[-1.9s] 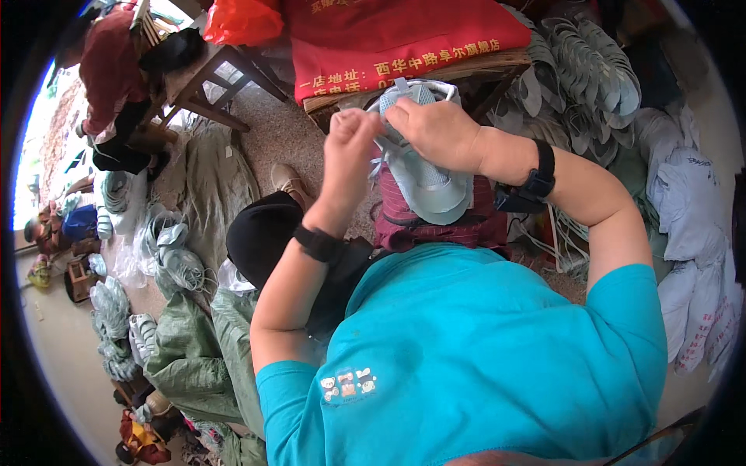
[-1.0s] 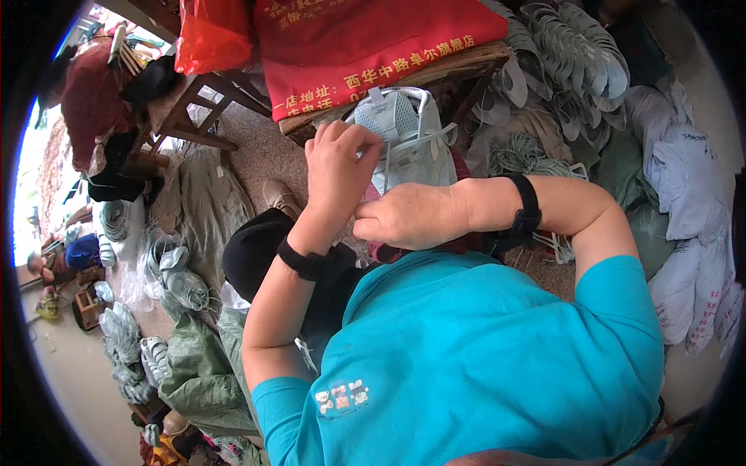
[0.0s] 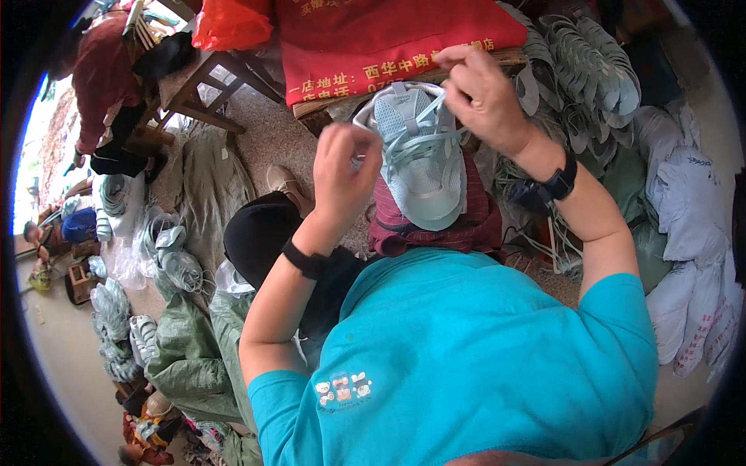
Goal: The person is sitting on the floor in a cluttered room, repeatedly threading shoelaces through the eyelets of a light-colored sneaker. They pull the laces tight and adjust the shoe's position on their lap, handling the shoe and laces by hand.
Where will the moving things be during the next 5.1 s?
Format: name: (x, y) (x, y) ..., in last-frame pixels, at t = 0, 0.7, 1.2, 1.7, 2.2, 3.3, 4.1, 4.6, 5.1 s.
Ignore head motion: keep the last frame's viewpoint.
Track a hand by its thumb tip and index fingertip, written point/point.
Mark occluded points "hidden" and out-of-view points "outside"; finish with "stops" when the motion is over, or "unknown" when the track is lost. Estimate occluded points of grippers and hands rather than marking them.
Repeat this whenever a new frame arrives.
light blue shoelace: (417, 135) (432, 123) (404, 140) (419, 136) (422, 131) (393, 133) (386, 133) (382, 135) (390, 133)
left hand: (377, 149)/(373, 140) (385, 163)/(382, 155) (367, 148)/(365, 144) (383, 158)/(382, 150) (371, 162)/(364, 152) (266, 142)/(266, 134) (226, 161)/(231, 149) (198, 184)/(194, 175) (254, 161)/(257, 145)
right hand: (445, 91)/(455, 88) (583, 59)/(588, 58) (431, 139)/(432, 126) (454, 123)/(457, 119) (468, 101)/(469, 102) (427, 121)/(428, 111) (440, 137)/(445, 125) (430, 114)/(435, 129) (445, 89)/(432, 87)

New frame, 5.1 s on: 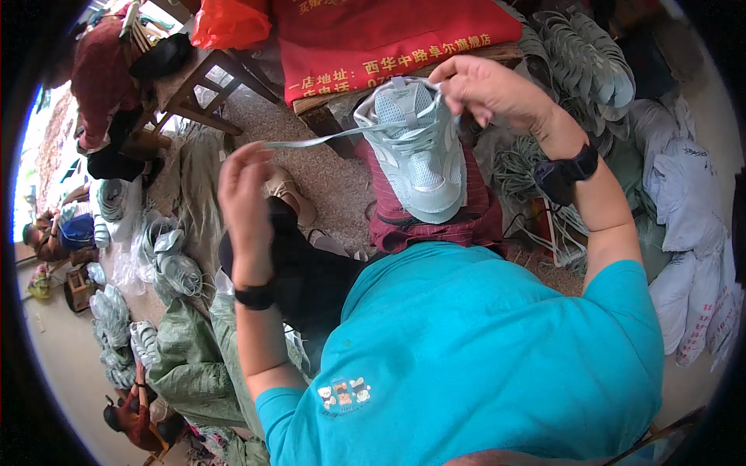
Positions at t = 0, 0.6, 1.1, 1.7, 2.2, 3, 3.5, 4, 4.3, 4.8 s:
light blue shoelace: (390, 128) (412, 134) (413, 133) (408, 136) (402, 129) (410, 127) (406, 125) (409, 138) stops
left hand: (254, 159)/(257, 144) (382, 152)/(383, 142) (383, 150)/(382, 139) (381, 136)/(373, 121) (346, 117)/(342, 114) (248, 148)/(262, 140) (170, 186)/(173, 174) (321, 123)/(330, 116) (373, 137)/(378, 144) (372, 138)/(370, 145)
right hand: (444, 83)/(431, 82) (438, 109)/(436, 93) (424, 111)/(413, 110) (429, 133)/(433, 123) (429, 117)/(437, 101) (501, 89)/(497, 84) (583, 66)/(579, 58) (461, 103)/(455, 102) (446, 113)/(447, 110) (440, 113)/(431, 96)

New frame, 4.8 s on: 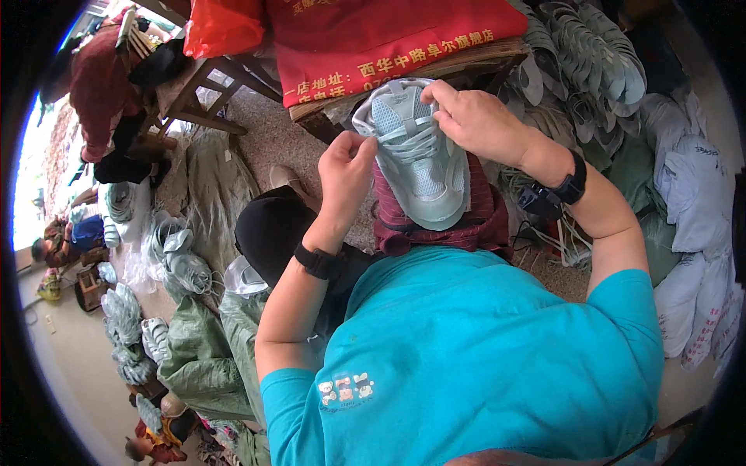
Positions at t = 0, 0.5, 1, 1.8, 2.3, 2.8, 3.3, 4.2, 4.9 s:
light blue sneaker upper: (420, 157) (420, 155) (421, 157) (423, 156) (423, 156) (423, 156) (434, 163) (420, 153) (419, 154)
light blue shoelace: (410, 142) (410, 136) (410, 141) (389, 141) (395, 137) (426, 127) (448, 122) (410, 129) (406, 133)
left hand: (372, 141)/(370, 148) (373, 140)/(367, 133) (378, 123)/(381, 136) (315, 41)/(346, 51) (337, 51)/(361, 55) (414, 119)/(407, 110) (444, 116)/(436, 109) (325, 132)/(338, 122) (355, 146)/(361, 151)
right hand: (441, 115)/(431, 96) (451, 113)/(456, 103) (438, 111)/(449, 104) (412, 31)/(405, 34) (364, 96)/(342, 79) (417, 39)/(400, 50) (428, 42)/(410, 53) (458, 91)/(462, 97) (447, 107)/(457, 107)

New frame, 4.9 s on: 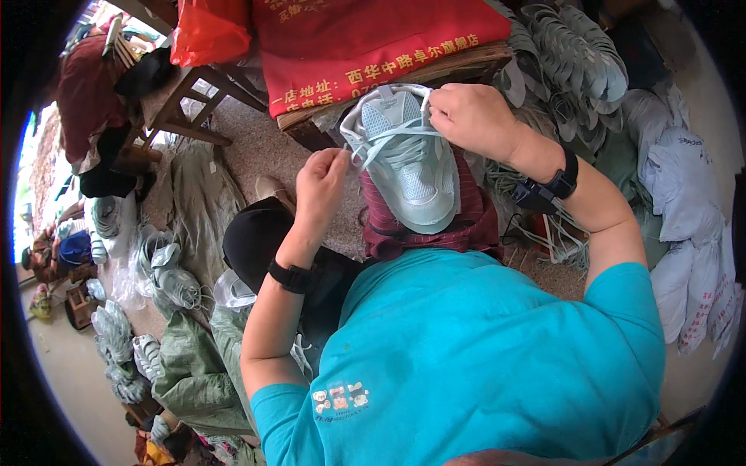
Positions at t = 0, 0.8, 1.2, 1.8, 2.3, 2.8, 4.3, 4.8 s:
light blue sneaker upper: (408, 160) (410, 163) (412, 162) (412, 160) (410, 163) (299, 332) stops
light blue shoelace: (394, 140) (405, 137) (402, 136) (402, 137) (396, 139) (394, 133) (326, 322) (326, 322)
light blue sneaker upper: hidden hidden hidden hidden hidden hidden (257, 237) (241, 238)
left hand: (344, 154)/(349, 159) (357, 142)/(346, 146) (354, 146)/(350, 132) (357, 105)/(348, 110) (371, 151)/(360, 144) (318, 142)/(327, 141) (257, 254)/(268, 262) (248, 241)/(255, 239)
right hand: (434, 113)/(445, 112) (439, 113)/(427, 105) (423, 108)/(436, 106) (392, 67)/(401, 60) (423, 117)/(423, 109) (422, 77)/(425, 86) outside (397, 55)/(394, 60)

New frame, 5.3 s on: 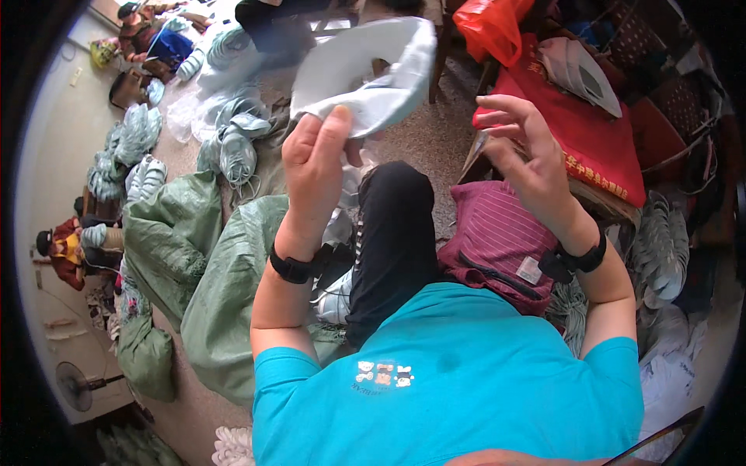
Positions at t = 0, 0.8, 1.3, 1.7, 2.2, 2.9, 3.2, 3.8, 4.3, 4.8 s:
light blue sneaker upper: (364, 79) (556, 181) (579, 166) (587, 172) (622, 181) (548, 199) (555, 193) (613, 169) (563, 196) (550, 236)
light blue sneaker upper: (295, 203) (295, 203) (375, 171) (375, 170) (410, 128) (470, 212) hidden hidden hidden hidden
left hand: (343, 112)/(364, 117) (530, 232)/(526, 227) (352, 178)/(339, 169) (349, 167)/(348, 165) (384, 127)/(387, 112) (496, 185)/(500, 177) (484, 177)/(497, 184) (521, 165)/(530, 161) (532, 170)/(527, 152) (542, 213)/(545, 168)
right hand: (498, 137)/(494, 103) (604, 177)/(575, 160) (632, 169)/(605, 150) (634, 176)/(610, 157) (660, 196)/(641, 172) (585, 210)/(560, 187) (599, 202)/(572, 179) (650, 170)/(636, 154) (547, 239)/(583, 193) (566, 192)/(581, 178)

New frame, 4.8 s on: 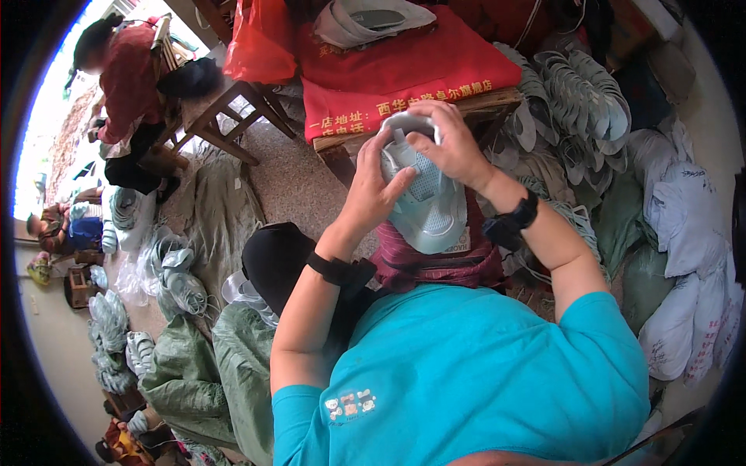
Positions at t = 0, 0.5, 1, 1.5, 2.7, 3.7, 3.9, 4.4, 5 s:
light blue sneaker upper: (424, 190) (426, 195) (423, 191) (425, 191) (417, 177) stops
light blue shoelace: hidden hidden hidden (537, 223) (445, 166) (439, 215) (433, 218) (444, 189) (436, 194)
left hand: (407, 173)/(382, 131) (402, 169)/(385, 140) (415, 185)/(372, 148) (414, 185)/(366, 146) (425, 220)/(421, 182) (437, 229)/(436, 227) (428, 222)/(430, 224) (432, 220)/(424, 190) (433, 225)/(424, 192)
right hand: (411, 138)/(417, 113) (414, 138)/(417, 137) (511, 164)/(505, 164) (531, 224)/(538, 227) (480, 197)/(482, 192) (447, 215)/(430, 205) (441, 216)/(437, 209) (442, 193)/(446, 187) (444, 194)/(448, 189)

